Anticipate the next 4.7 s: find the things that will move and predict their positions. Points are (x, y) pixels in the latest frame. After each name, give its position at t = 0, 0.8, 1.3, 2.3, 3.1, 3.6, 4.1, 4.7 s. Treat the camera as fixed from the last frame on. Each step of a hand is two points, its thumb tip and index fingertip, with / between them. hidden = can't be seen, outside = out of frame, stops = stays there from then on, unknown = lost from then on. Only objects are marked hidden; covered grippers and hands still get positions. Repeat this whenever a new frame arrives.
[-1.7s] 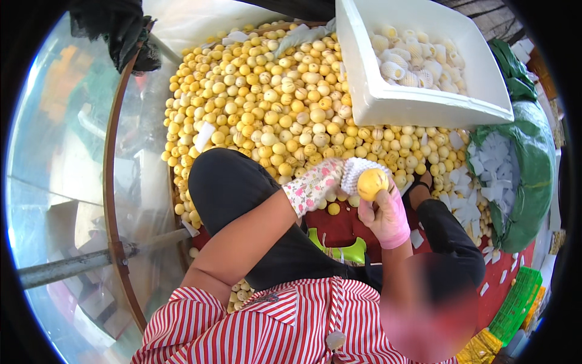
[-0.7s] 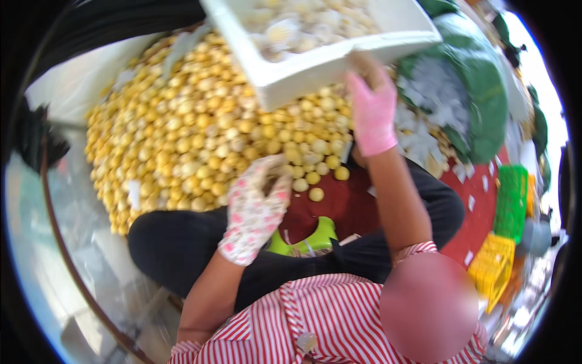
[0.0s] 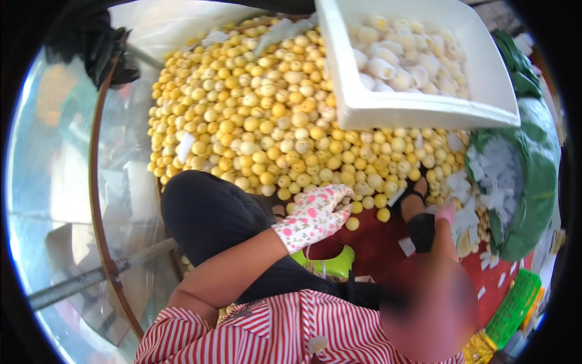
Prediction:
white foam net sleeve: hidden (335, 172) (290, 169) (314, 170) (261, 143) (274, 120) hidden hidden
yellow pepino melon: hidden hidden hidden hidden (262, 148) (282, 125) hidden hidden
left hand: (343, 209)/(346, 196) (325, 184)/(319, 169) (264, 119)/(268, 118) (241, 80)/(228, 78) (255, 146)/(265, 142) (255, 144)/(255, 133) (325, 323)/(354, 321) (331, 183)/(339, 172)
right hand: (440, 202)/(450, 194) (344, 178)/(352, 168) (297, 174)/(291, 172) (318, 173)/(317, 171) (265, 147)/(263, 140) (274, 129)/(293, 95) (422, 148)/(424, 144) (440, 178)/(449, 180)

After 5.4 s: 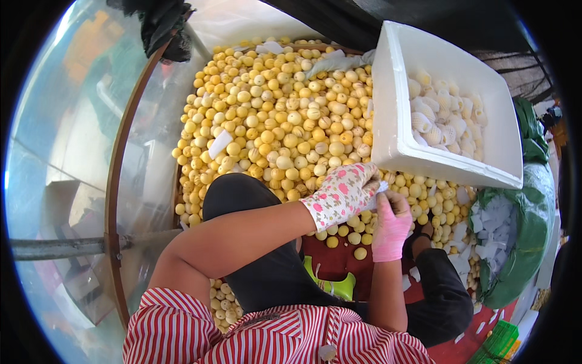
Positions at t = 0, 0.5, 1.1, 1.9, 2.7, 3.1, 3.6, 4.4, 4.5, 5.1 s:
white foam net sleeve: (376, 193) (357, 186) (328, 209) (312, 141) (445, 84) (440, 123) hidden hidden hidden hidden
yellow pepino melon: hidden hidden hidden (320, 146) (446, 83) (441, 124) hidden hidden hidden hidden
white foam net sleeve: hidden hidden hidden hidden hidden hidden hidden (312, 151) (310, 157) (344, 218)
left hand: (376, 186)/(371, 181) (372, 158)/(369, 154) (274, 82)/(266, 70) (284, 125)/(306, 138) (360, 212)/(386, 197) (355, 220)/(364, 208) (382, 183)/(385, 175) (308, 150)/(306, 146) (308, 133)/(308, 131) (283, 67)/(271, 59)
right hand: (378, 197)/(383, 189) (359, 183)/(355, 177) (330, 197)/(325, 200) (313, 145)/(312, 139) (447, 103)/(468, 87) (461, 233)/(472, 235) (448, 223)/(455, 231) (307, 156)/(308, 154) (312, 160)/(311, 160) (345, 218)/(342, 222)

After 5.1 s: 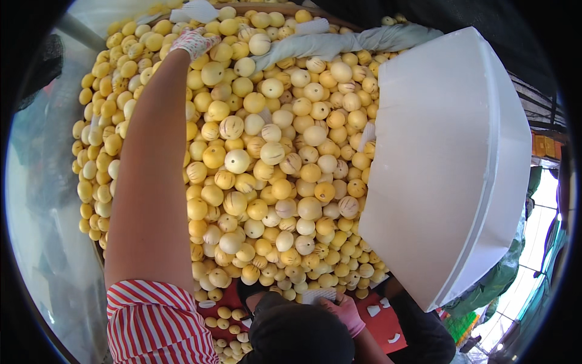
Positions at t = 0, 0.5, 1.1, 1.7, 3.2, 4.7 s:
white foam net sleeve: (319, 297) (314, 247) (357, 321) (410, 361) hidden hidden
yellow pepino melon: hidden (242, 134) (345, 333) outside hidden hidden
yellow pepino melon: hidden hidden (293, 323) hidden (349, 347) (345, 350)
white foam net sleeve: hidden hidden hidden hidden (420, 266) (373, 353)
left hand: (217, 39)/(198, 26) (254, 151)/(240, 114) (332, 298)/(338, 279) outside (368, 342)/(362, 317) (362, 329)/(359, 295)
right hand: (321, 299)/(317, 299) (315, 260)/(312, 252) (340, 350)/(353, 308) outside/(414, 349) (418, 269)/(427, 263) outside/(359, 351)

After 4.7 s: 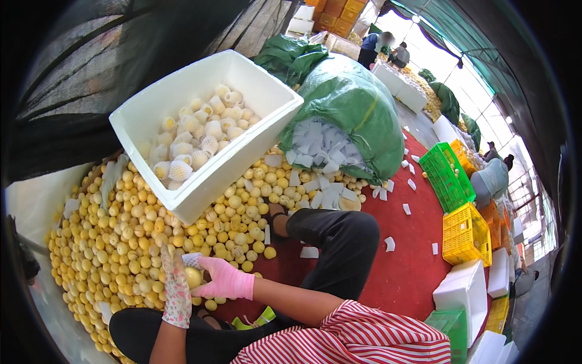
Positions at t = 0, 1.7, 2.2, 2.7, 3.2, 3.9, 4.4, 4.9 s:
bunch of white foam net sleeves: hidden (318, 141) (310, 161) (211, 238) (185, 258) hidden hidden hidden
white foam net sleeve: hidden hidden hidden hidden (191, 262) (184, 266) (181, 263) (177, 266)
left hand: (177, 254)/(168, 243) (194, 273)/(189, 265) (199, 278)/(193, 271) (210, 292)/(204, 281) (184, 279)/(176, 272) (189, 278)/(183, 272) (177, 268)/(168, 265) (122, 279)/(112, 267)
right hand: (193, 295)/(188, 267) (304, 139)/(327, 122) (311, 152)/(318, 145) (228, 236)/(234, 221) (216, 244)/(213, 229) (195, 274)/(188, 253) (193, 261)/(192, 260) (172, 269)/(167, 268)

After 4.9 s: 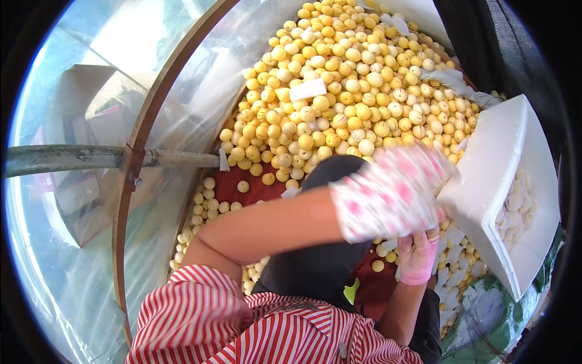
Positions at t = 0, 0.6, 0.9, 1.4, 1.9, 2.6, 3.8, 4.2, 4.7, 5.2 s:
white foam net sleeve: (409, 205) (396, 188) (385, 158) (350, 148) (358, 167) hidden hidden hidden hidden hidden
yellow pepino melon: hidden hidden (280, 97) (346, 161) (362, 175) hidden hidden hidden hidden hidden
white foam net sleeve: hidden hidden hidden hidden hidden hidden (380, 173) (368, 177) (370, 169) (359, 164)
left hand: (437, 189)/(437, 157) (280, 108)/(278, 89) (298, 101)/(290, 96) (334, 139)/(351, 150) (355, 160)/(353, 161) (376, 177)/(374, 166) (373, 176)/(365, 170) (338, 146)/(333, 136) (269, 109)/(254, 100) (351, 166)/(344, 147)
right hand: (420, 218)/(418, 206) (398, 198)/(396, 192) (378, 172)/(381, 165) (342, 169)/(346, 147) (361, 180)/(360, 167) (506, 186)/(499, 165) (389, 176)/(393, 175) (372, 178)/(371, 177) (372, 174)/(371, 171) (363, 174)/(361, 169)

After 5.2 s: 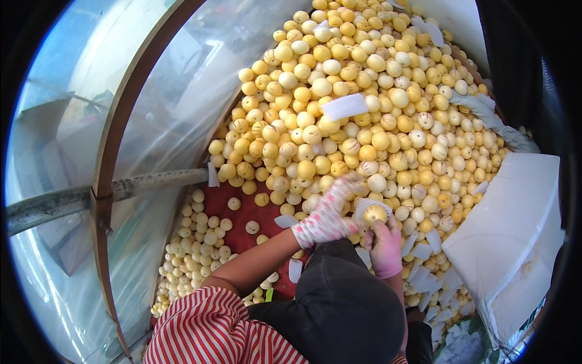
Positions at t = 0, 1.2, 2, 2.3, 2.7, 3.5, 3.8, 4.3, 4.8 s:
white foam net sleeve: hidden hidden (377, 228) (366, 224) (342, 248) (355, 213) (347, 214) (397, 217) hidden
yellow pepino melon: hidden hidden hidden hidden (242, 172) (343, 216) (353, 224) (398, 220) hidden
left hand: (360, 210)/(357, 183) (343, 191)/(343, 187) (370, 238)/(366, 231) (360, 230)/(359, 221) (252, 177)/(243, 163) (341, 227)/(337, 200) (339, 207)/(344, 201) (370, 232)/(363, 226) (288, 225)/(279, 208)
right hand: (372, 221)/(371, 213) (419, 260)/(425, 250) (381, 234)/(386, 229) (365, 233)/(367, 228) (345, 252)/(342, 244) (340, 221)/(345, 208) (352, 231)/(353, 213) (397, 230)/(411, 209) (522, 266)/(520, 244)

